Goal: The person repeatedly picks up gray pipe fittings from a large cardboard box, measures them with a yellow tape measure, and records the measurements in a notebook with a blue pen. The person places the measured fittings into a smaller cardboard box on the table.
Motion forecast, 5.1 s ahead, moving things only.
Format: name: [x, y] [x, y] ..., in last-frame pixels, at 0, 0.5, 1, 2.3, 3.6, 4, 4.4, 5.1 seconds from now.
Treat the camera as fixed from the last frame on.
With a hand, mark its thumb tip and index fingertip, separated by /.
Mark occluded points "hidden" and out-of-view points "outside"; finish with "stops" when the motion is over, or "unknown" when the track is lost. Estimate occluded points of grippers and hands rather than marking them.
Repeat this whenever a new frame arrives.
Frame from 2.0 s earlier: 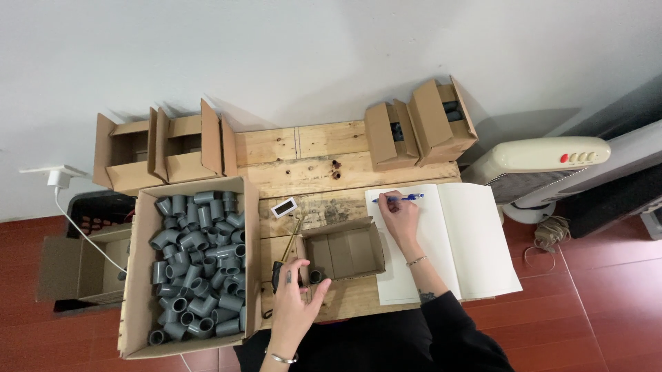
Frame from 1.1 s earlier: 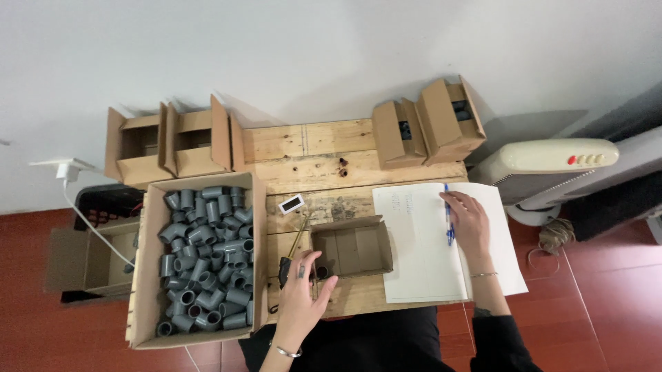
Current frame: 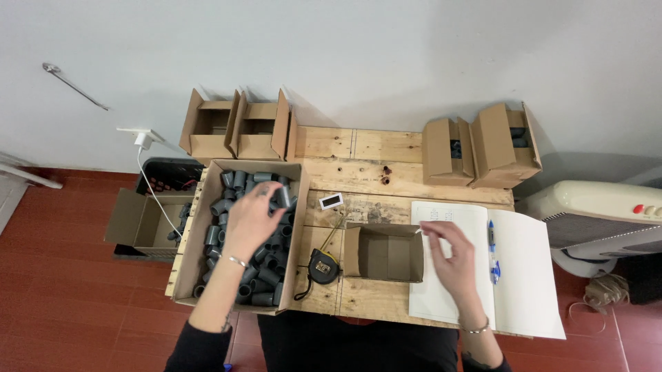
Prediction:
yellow and black tape measure: [323, 268] [323, 268] [323, 258] [357, 272] [361, 271] [366, 274] stops
gray pipe fitting: [281, 196] [372, 223] [389, 224] [390, 221] stops
left hand: [280, 213]/[281, 190] [326, 260]/[322, 231] [340, 270]/[330, 243] [364, 291]/[364, 250] [368, 290]/[367, 248] stops
right hand: [432, 236]/[421, 224] [367, 235]/[367, 214] [381, 232]/[380, 213] [389, 230]/[388, 209] [387, 229]/[390, 208] [390, 228]/[385, 210] stops

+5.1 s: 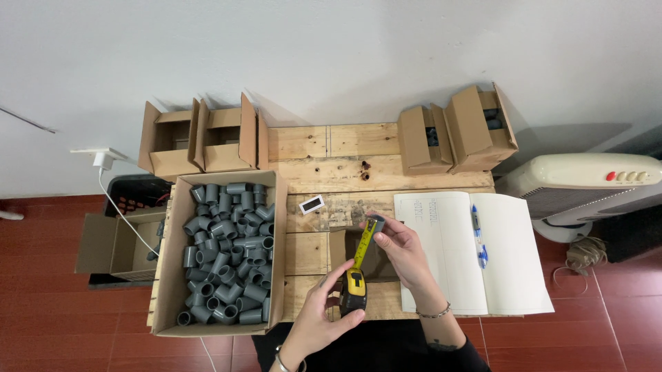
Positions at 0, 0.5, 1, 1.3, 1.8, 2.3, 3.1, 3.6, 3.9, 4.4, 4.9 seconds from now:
yellow and black tape measure: [354, 291] [353, 293] [357, 296] [357, 297] [357, 297] [357, 296] [363, 293] [363, 294] [363, 293] [362, 292] [323, 276]
left hand: [363, 309]/[357, 260] [361, 311]/[355, 262] [366, 315]/[358, 264] [367, 316]/[360, 264] [367, 316]/[359, 264] [367, 315]/[359, 263] [373, 314]/[361, 260] [374, 313]/[360, 260] [373, 314]/[360, 260] [372, 313]/[360, 259] [340, 289]/[318, 248]
right hand: [376, 235]/[368, 214] [378, 234]/[373, 212] [386, 227]/[374, 214] [386, 228]/[375, 216] [386, 229]/[376, 216] [385, 229]/[375, 214] [378, 234]/[382, 214] stops

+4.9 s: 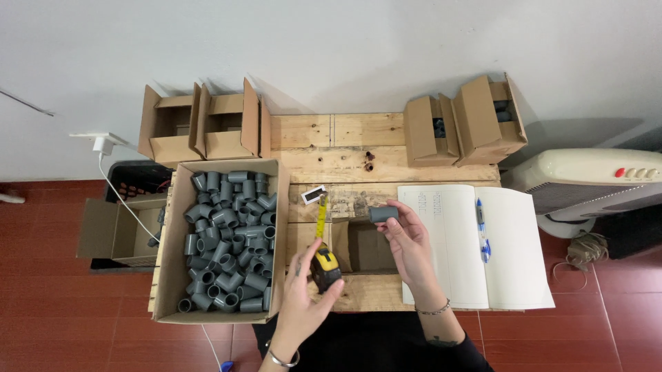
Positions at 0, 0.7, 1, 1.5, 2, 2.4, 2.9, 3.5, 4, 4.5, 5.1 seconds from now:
blue pen: [482, 230] [482, 230] [482, 230] [482, 230] [483, 226] [466, 210] [437, 199] [437, 198] [482, 222] stops
yellow and black tape measure: [325, 268] [309, 253] [304, 260] stops
gray pipe fitting: [384, 214] [369, 225] [360, 244] [343, 254] [343, 254] [343, 254] [343, 254] [343, 254] [343, 254] hidden hidden
left hand: [343, 281]/[321, 239] [327, 260]/[324, 236] [348, 272]/[337, 257] [349, 274]/[338, 254] [349, 272]/[340, 254] [348, 273]/[339, 253] [350, 270]/[340, 253] [350, 270]/[340, 253] [348, 272]/[342, 250] [292, 228]/[292, 215] [283, 202]/[272, 209]
right hand: [390, 221]/[388, 203] [377, 230]/[372, 212] [362, 248]/[356, 237] [354, 245]/[347, 233] [482, 224]/[486, 198] [464, 209]/[468, 199] [419, 194]/[416, 199] [421, 194]/[418, 201] [489, 215]/[478, 200] [498, 222]/[477, 211] [446, 220]/[433, 210]

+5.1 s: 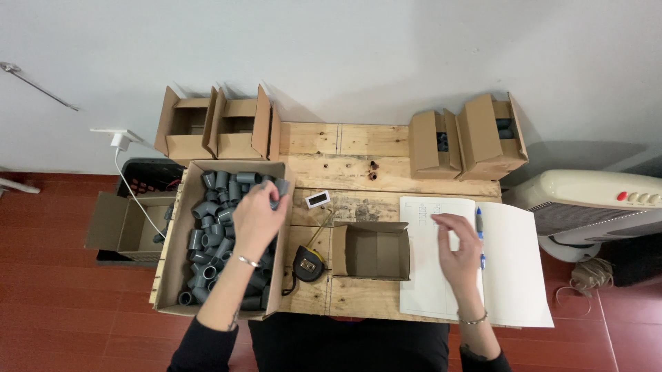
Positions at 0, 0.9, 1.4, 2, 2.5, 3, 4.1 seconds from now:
yellow and black tape measure: [307, 265] [309, 261] [341, 276] [344, 276] stops
gray pipe fitting: [277, 190] [379, 220] stops
left hand: [287, 201]/[276, 207] [324, 274]/[316, 247] [352, 295]/[348, 247] [353, 293]/[351, 248] [355, 294]/[351, 249] stops
right hand: [444, 227]/[431, 217] [372, 230]/[374, 211] [376, 229]/[377, 209] stops

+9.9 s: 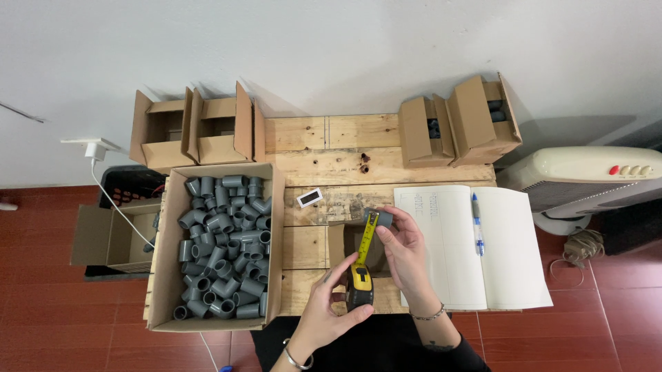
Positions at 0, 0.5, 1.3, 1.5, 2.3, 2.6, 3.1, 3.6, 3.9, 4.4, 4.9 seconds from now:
blue pen: [477, 224] [477, 224] [477, 224] [477, 224] [477, 224] [476, 217] [459, 213] [437, 207] [433, 206] [447, 215] [480, 230]
yellow and black tape measure: [359, 286] [353, 287] [308, 254] [302, 254] stops
gray pipe fitting: [379, 217] [381, 217] [364, 230] [356, 235] [336, 243] stops
left hand: [371, 304]/[359, 255] [364, 304]/[353, 254] [323, 269]/[309, 232] [337, 262]/[342, 242] [338, 269]/[333, 250] [339, 268]/[335, 250] stops
right hand: [380, 230]/[384, 209] [383, 227]/[384, 208] [373, 235]/[365, 218] [364, 240]/[356, 225] [362, 237]/[353, 223] [474, 217]/[475, 199] [462, 212]/[464, 203] [419, 199]/[417, 202] [416, 200]/[415, 202] [430, 204]/[429, 199] [499, 231]/[476, 213]

